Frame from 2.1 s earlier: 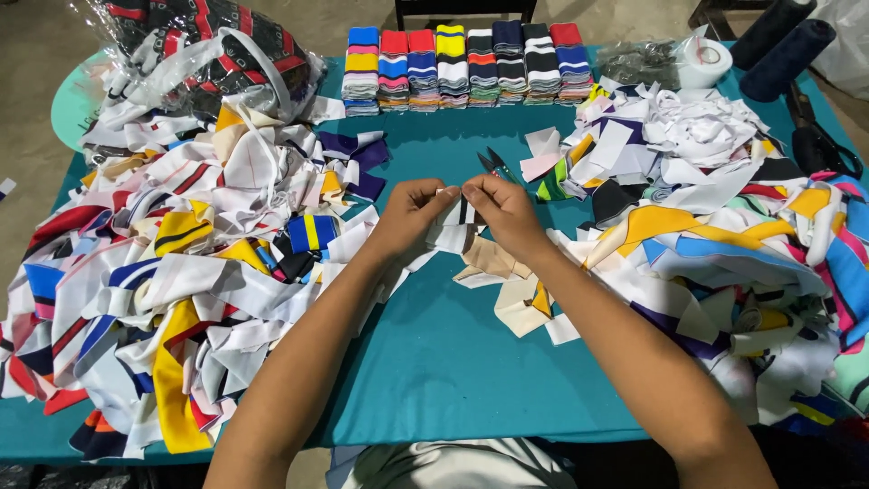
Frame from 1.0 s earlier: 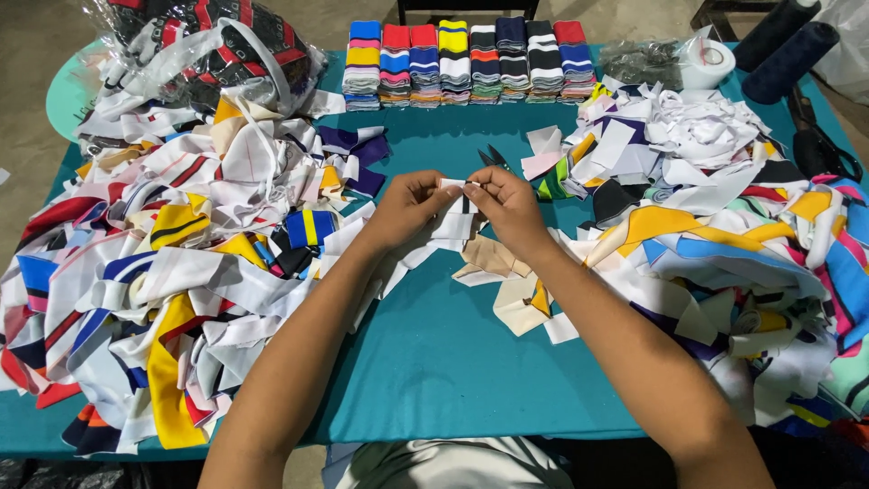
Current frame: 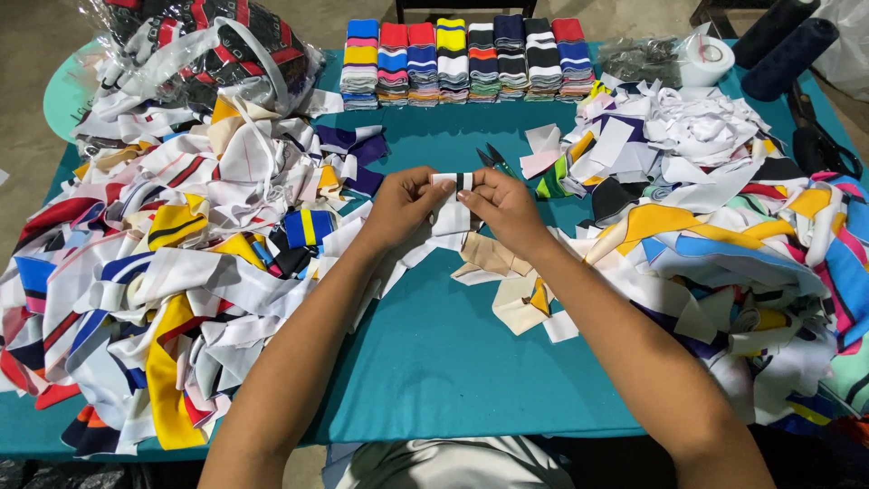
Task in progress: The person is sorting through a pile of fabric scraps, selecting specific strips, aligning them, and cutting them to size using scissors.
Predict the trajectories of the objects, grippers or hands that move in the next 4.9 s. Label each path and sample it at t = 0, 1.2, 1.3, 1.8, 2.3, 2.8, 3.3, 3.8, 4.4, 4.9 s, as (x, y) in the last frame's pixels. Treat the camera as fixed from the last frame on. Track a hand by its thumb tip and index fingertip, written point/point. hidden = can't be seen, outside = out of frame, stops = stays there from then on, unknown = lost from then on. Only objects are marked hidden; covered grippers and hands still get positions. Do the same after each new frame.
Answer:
white fabric strip with black stripe: (451, 211) (446, 219) (447, 218) (455, 215) (455, 214) (453, 215) (452, 214) (466, 186) (498, 220) (457, 214)
left hand: (450, 182)/(449, 197) (444, 196)/(451, 182) (447, 199)/(452, 183) (456, 195)/(456, 186) (455, 194)/(455, 187) (445, 191)/(453, 181) (450, 195)/(456, 179) (474, 213)/(470, 197) (476, 201)/(481, 197) (444, 189)/(449, 183)
right hand: (459, 193)/(457, 191) (477, 186)/(462, 183) (481, 181)/(465, 172) (465, 184)/(461, 180) (467, 184)/(460, 180) (475, 189)/(467, 181) (482, 181)/(465, 173) (488, 164)/(486, 158) (531, 137)/(537, 137) (459, 183)/(459, 177)

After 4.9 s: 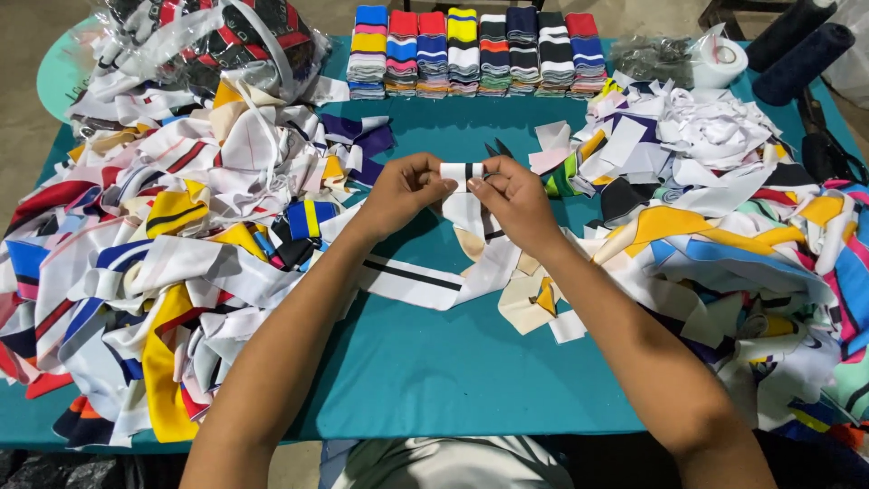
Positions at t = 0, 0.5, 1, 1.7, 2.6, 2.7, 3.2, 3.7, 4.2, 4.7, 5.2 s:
white fabric strip with black stripe: (464, 211) (467, 212) (475, 212) (501, 201) (480, 221) (475, 223) (488, 214) (467, 218) (423, 218) (440, 220) (443, 228)
left hand: (452, 184)/(457, 179) (450, 191)/(459, 181) (460, 189)/(464, 175) (405, 274)/(409, 233) (467, 189)/(460, 168) (469, 215)/(465, 183) (470, 223)/(474, 228) (455, 181)/(457, 178) (398, 136)/(400, 135) (441, 169)/(439, 163) (454, 186)/(458, 179)
right hand: (468, 179)/(468, 172) (471, 185)/(467, 176) (486, 173)/(471, 161) (568, 119)/(572, 124) (473, 177)/(470, 169) (466, 178)/(462, 173) (497, 157)/(495, 145) (471, 176)/(464, 171) (424, 307)/(414, 321) (468, 177)/(463, 161) (468, 185)/(461, 176)

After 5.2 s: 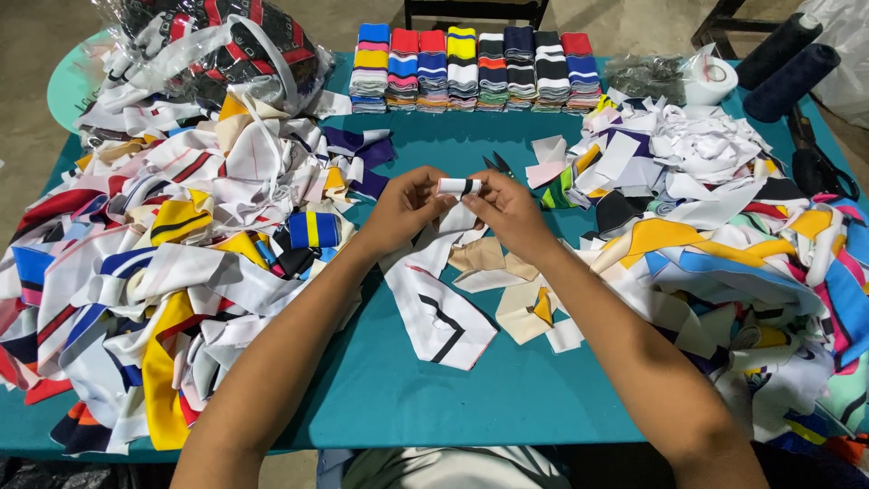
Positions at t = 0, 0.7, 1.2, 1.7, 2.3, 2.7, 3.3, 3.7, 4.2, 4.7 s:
white fabric strip with black stripe: (441, 238) (437, 242) (445, 244) (454, 247) (457, 245) (468, 246) (463, 242) stops
left hand: (453, 197)/(456, 190) (456, 203)/(455, 191) (467, 220)/(473, 195) (450, 180)/(455, 186) (457, 194)/(460, 196) (472, 221)/(471, 212) (457, 196)/(460, 193) (450, 187)/(453, 192) (449, 184)/(452, 187) (459, 192)/(458, 190)
right hand: (466, 196)/(460, 188) (478, 194)/(463, 186) (489, 174)/(481, 172) (461, 200)/(457, 192) (472, 187)/(461, 191) (486, 175)/(480, 174) (466, 191)/(461, 187) (461, 202)/(456, 204) (460, 197)/(450, 199) (465, 189)/(455, 183)

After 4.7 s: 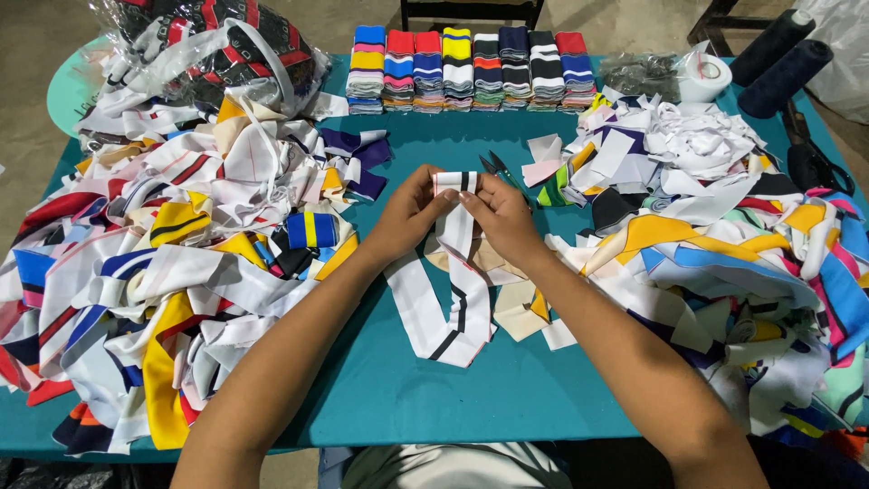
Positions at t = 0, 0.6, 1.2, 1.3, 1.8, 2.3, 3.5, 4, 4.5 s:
white fabric strip with black stripe: (456, 238) (458, 238) (455, 244) (455, 243) (455, 243) (442, 218) (461, 217) (448, 228) (450, 228)
left hand: (455, 191)/(455, 189) (452, 195)/(454, 187) (430, 187)/(449, 184) (446, 193)/(456, 185) (453, 192)/(451, 168) (435, 164)/(437, 162) (468, 204)/(469, 196) (440, 183)/(446, 184) (446, 184)/(453, 183)
right hand: (461, 188)/(452, 181) (467, 192)/(461, 186) (471, 194)/(458, 187) (472, 196)/(457, 187) (465, 193)/(456, 186) (435, 226)/(430, 219) (480, 176)/(466, 157) (456, 193)/(451, 191) (457, 191)/(452, 185)

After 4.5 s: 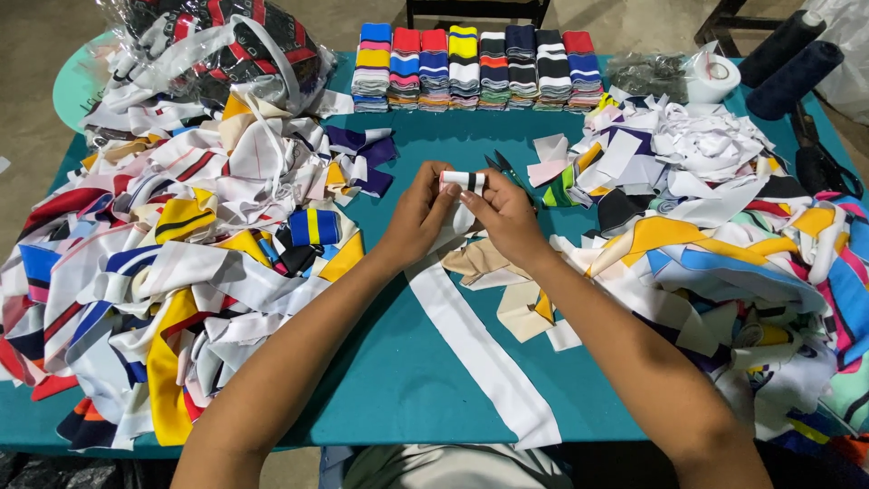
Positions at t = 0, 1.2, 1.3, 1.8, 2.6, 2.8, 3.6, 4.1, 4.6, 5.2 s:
white fabric strip with black stripe: (455, 228) (437, 241) (438, 242) (446, 231) (415, 245) (410, 239) (466, 219) (460, 208) (457, 207) (458, 215)
left hand: (452, 184)/(458, 183) (455, 194)/(457, 181) (455, 192)/(456, 178) (458, 188)/(465, 181) (355, 138)/(359, 129) (344, 135)/(348, 131) (461, 185)/(467, 180) (451, 192)/(453, 189) (444, 191)/(454, 193) (439, 189)/(453, 196)
right hand: (462, 191)/(457, 185) (480, 186)/(460, 174) (485, 177)/(467, 162) (466, 189)/(458, 169) (413, 299)/(409, 309) (435, 327)/(428, 357) (472, 191)/(470, 196) (476, 189)/(469, 177) (467, 198)/(458, 196) (464, 202)/(456, 207)

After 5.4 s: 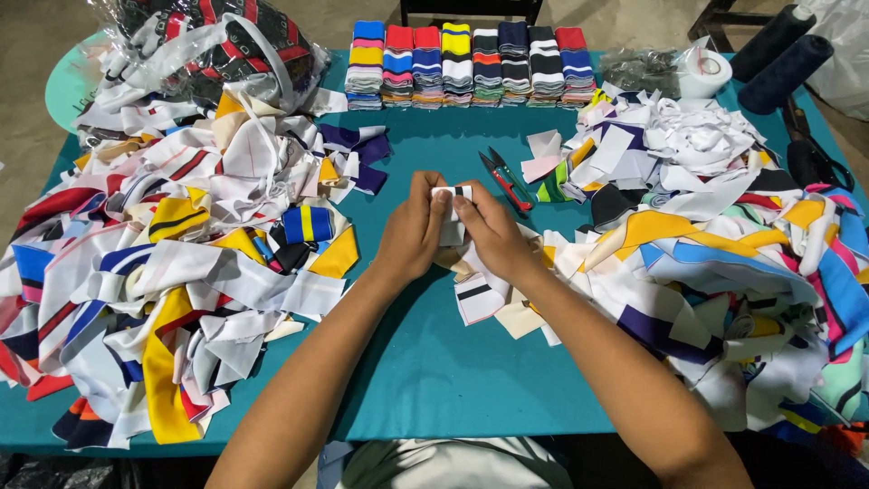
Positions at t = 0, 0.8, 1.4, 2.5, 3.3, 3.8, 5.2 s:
white fabric strip with black stripe: (452, 211) (457, 196) (459, 205) (451, 205) (440, 196) (407, 218) (458, 210)
left hand: (440, 190)/(447, 192) (455, 194)/(455, 192) (448, 192)/(450, 184) (433, 187)/(444, 178) (420, 177)/(430, 183) (356, 154)/(359, 154) (457, 198)/(459, 197)
right hand: (459, 196)/(444, 204) (462, 199)/(453, 189) (482, 194)/(460, 175) (459, 199)/(454, 202) (431, 225)/(425, 204) (435, 283)/(428, 281) (466, 200)/(460, 192)

